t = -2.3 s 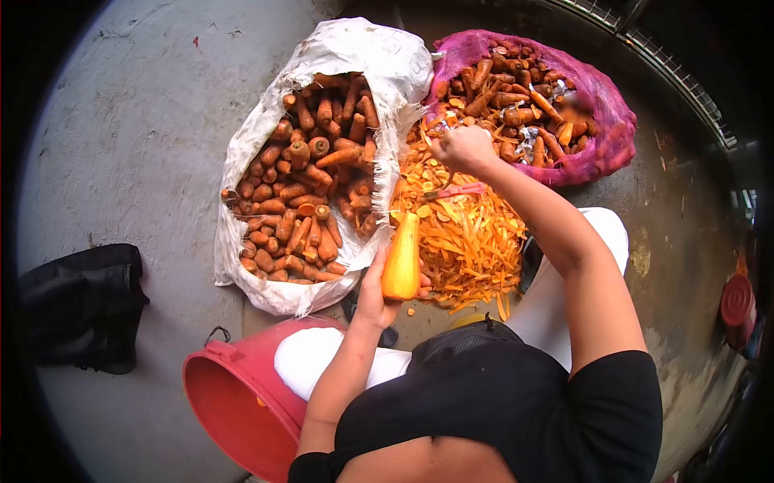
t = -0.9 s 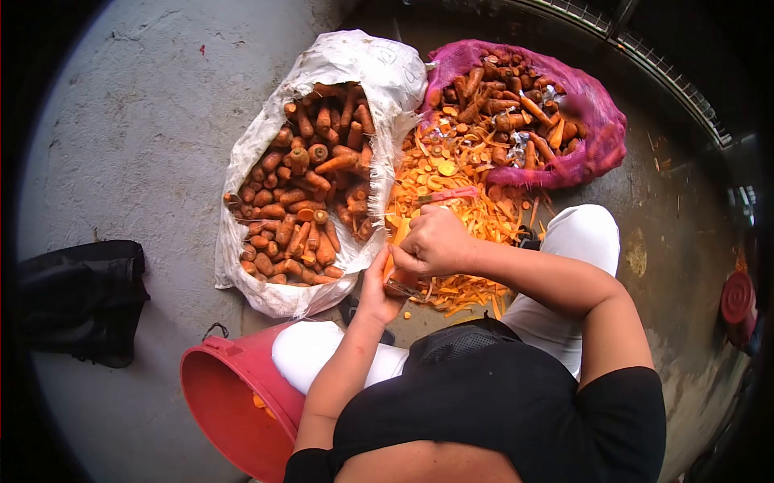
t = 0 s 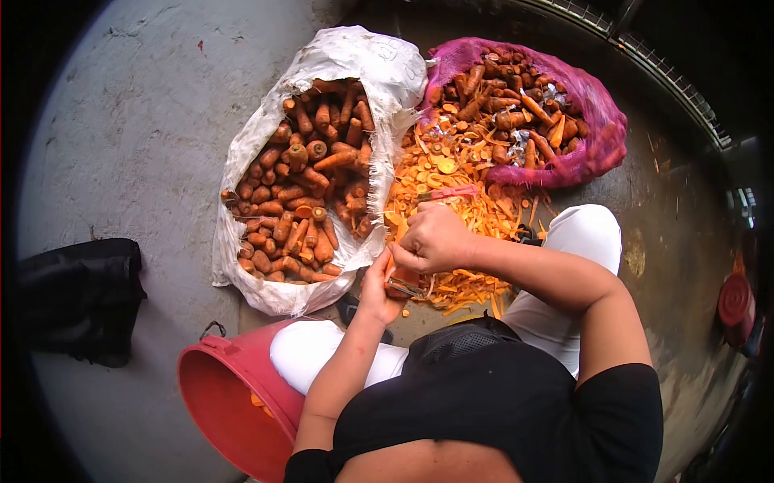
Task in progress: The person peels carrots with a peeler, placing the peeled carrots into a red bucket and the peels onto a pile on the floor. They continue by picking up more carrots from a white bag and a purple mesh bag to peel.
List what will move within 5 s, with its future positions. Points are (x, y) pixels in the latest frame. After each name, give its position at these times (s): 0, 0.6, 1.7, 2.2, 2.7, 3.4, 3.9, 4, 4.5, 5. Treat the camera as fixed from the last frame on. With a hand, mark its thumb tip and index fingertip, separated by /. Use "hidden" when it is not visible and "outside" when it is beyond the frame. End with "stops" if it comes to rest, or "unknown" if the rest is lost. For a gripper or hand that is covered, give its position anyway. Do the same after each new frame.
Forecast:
large peeled carrot: (394, 266) (402, 260) (400, 261) (408, 272) (386, 261) (387, 232) (382, 225) (383, 223) (390, 238) (373, 227)
white Y-shaped peeler: (409, 284) (429, 212) (428, 245) (447, 185) (440, 224) (446, 213) stops
red-handled knife: (450, 192) (450, 192) (450, 192) (450, 192) (450, 192) (438, 186) (419, 170) (414, 189) (401, 202) (383, 196)
left hand: (385, 246)/(408, 242) (385, 246)/(413, 246) (382, 246)/(408, 245) (391, 253)/(421, 254) (371, 242)/(416, 238) (392, 236)/(378, 225) (387, 226)/(373, 223) (389, 225)/(374, 224) (403, 249)/(399, 227) (388, 233)/(366, 216)
right hand: (396, 248)/(420, 254) (414, 178)/(435, 194) (408, 206)/(426, 217) (428, 156)/(451, 169) (442, 221)/(456, 216) (443, 201)/(446, 190) (419, 179)/(424, 183) (414, 189)/(413, 201) (399, 222)/(394, 213) (400, 211)/(405, 207)

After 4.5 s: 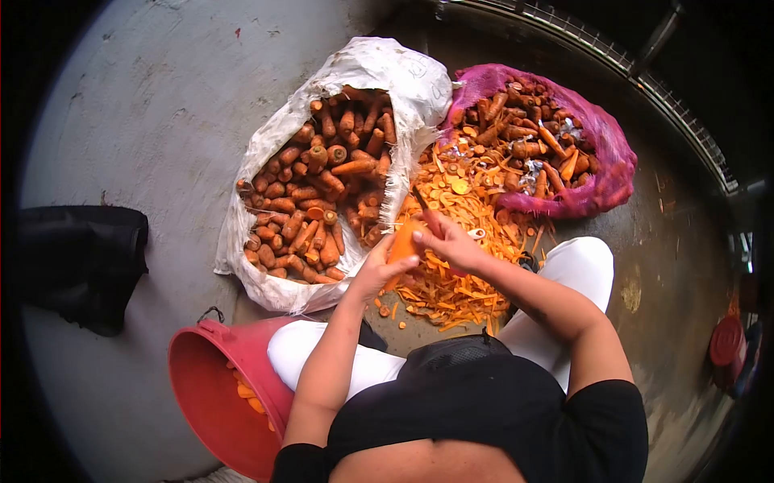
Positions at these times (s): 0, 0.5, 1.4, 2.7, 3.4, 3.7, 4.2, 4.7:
large peeled carrot: (404, 248) (389, 235) (377, 233) (373, 240) (377, 241) (375, 243) (375, 244) (375, 250)
red-handled knife: (427, 214) (406, 203) (388, 212) (376, 240) (386, 233) (381, 234) (382, 237) (389, 237)
left hand: (416, 260)/(413, 238) (402, 243)/(383, 224) (384, 242)/(373, 225) (374, 250)/(362, 231) (386, 252)/(373, 240) (388, 255)/(376, 241) (389, 256)/(380, 237) (385, 276)/(386, 266)
right hand: (415, 233)/(411, 225) (417, 223)/(421, 220) (403, 238)/(412, 243) (395, 244)/(407, 250) (398, 240)/(406, 246) (395, 241)/(403, 246) (397, 247)/(405, 249) (400, 250)/(409, 252)

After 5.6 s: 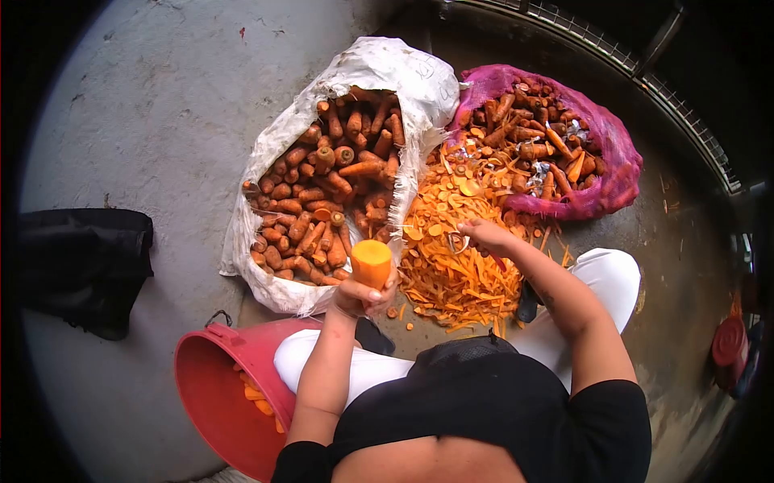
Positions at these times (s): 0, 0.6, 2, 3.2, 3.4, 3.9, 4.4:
large peeled carrot: (370, 266) (387, 243) (370, 251) (305, 286) (220, 338) hidden hidden
red-handled knife: (474, 237) (435, 227) (450, 223) (471, 254) (499, 283) (480, 279) (395, 237)
left hand: (372, 295)/(388, 282) (381, 256)/(372, 232) (387, 245)/(387, 246) (286, 280)/(310, 268) (202, 340)/(212, 324) (193, 356)/(182, 360) (266, 237)/(269, 234)
right hand: (460, 225)/(462, 235) (434, 223)/(434, 233) (447, 225)/(457, 227) (460, 257)/(464, 258) (466, 258)/(470, 264) (447, 264)/(453, 268) (391, 243)/(399, 239)

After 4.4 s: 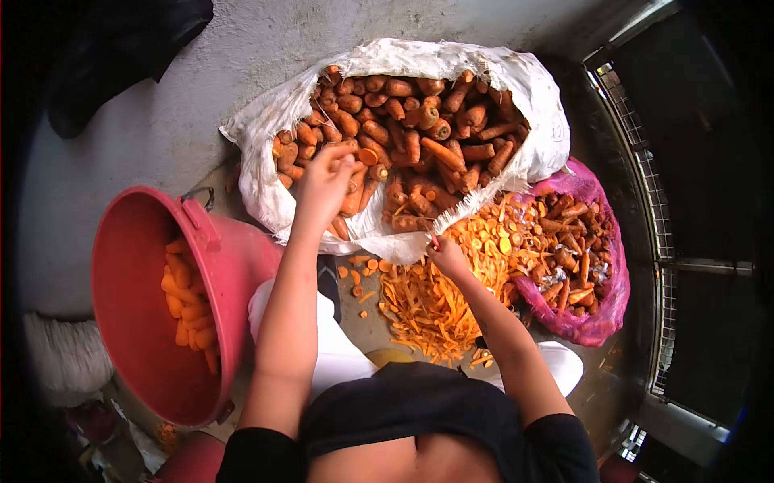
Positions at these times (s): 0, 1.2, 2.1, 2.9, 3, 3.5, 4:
large thick unpeeled carrot: hidden hidden (421, 234) (426, 256) (425, 256) (426, 253) (465, 237)
red-handled knife: (434, 244) (352, 220) (474, 322) (489, 285) (487, 284) (477, 270) (478, 269)
left hand: (349, 157)/(348, 153) (296, 150)/(297, 145) (452, 232)/(435, 208) (446, 260)/(459, 255) (446, 260)/(458, 254) (453, 271)/(457, 249) (471, 248)/(469, 228)
right hand: (428, 247)/(434, 247) (346, 202)/(362, 207) (494, 273)/(478, 273) (490, 294)/(473, 298) (488, 293)/(474, 297) (478, 275)/(462, 284) (476, 276)/(481, 280)

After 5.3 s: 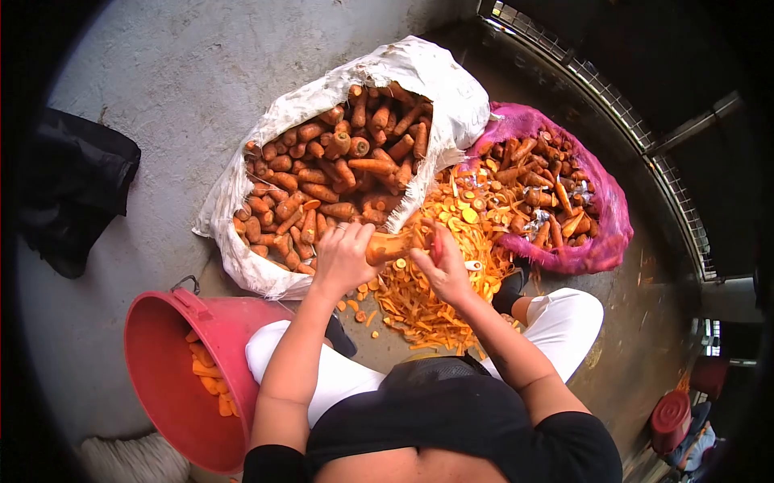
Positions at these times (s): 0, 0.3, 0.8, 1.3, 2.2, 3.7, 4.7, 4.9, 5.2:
large thick unpeeled carrot: (377, 248) (374, 242) (375, 244) (366, 237) (373, 241) (384, 243) (378, 246) (380, 251) (377, 260)
red-handled knife: (435, 244) (423, 255) (416, 246) (445, 248) (454, 255) (407, 257) (466, 255) (452, 242) (446, 251)
left hand: (380, 260)/(371, 229) (374, 255)/(362, 231) (379, 255)/(368, 232) (381, 241)/(364, 216) (388, 249)/(370, 224) (396, 251)/(378, 226) (395, 249)/(380, 228) (399, 253)/(385, 229) (400, 256)/(384, 231)
right hand: (416, 248)/(421, 228) (422, 266)/(421, 262) (416, 256)/(420, 256) (447, 251)/(441, 256) (452, 261)/(451, 267) (418, 270)/(425, 274) (469, 250)/(469, 257) (454, 245)/(449, 249) (442, 258)/(442, 254)

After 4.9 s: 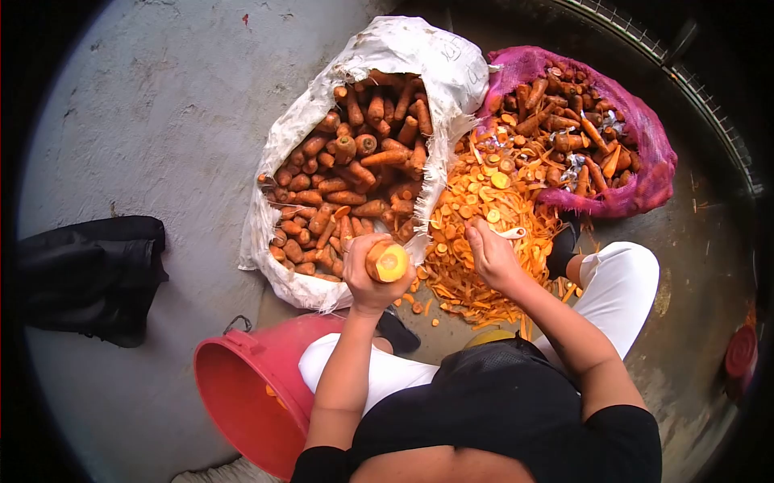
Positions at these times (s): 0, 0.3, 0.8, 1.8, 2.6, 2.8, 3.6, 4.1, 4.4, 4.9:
large thick unpeeled carrot: (385, 262) (381, 273) (421, 258) (412, 246) (426, 272) (407, 260) (414, 256) (414, 256) (410, 255) (417, 255)
red-handled knife: (469, 226) (459, 241) (460, 233) (444, 242) (466, 233) (507, 217) (446, 226) (445, 252) (492, 217) (435, 264)
left hand: (407, 257)/(383, 239) (407, 261)/(379, 243) (435, 279)/(412, 237) (415, 265)/(392, 232) (434, 302)/(434, 262) (423, 290)/(419, 250) (423, 277)/(412, 241) (421, 277)/(407, 242) (423, 280)/(413, 249) (429, 278)/(416, 245)
right hand: (470, 230)/(470, 233) (455, 251)/(458, 244) (430, 256)/(431, 239) (444, 257)/(455, 256) (466, 241)/(471, 241) (499, 220)/(506, 221) (456, 232)/(463, 233) (449, 260)/(464, 254) (497, 213)/(496, 216) (450, 273)/(459, 266)

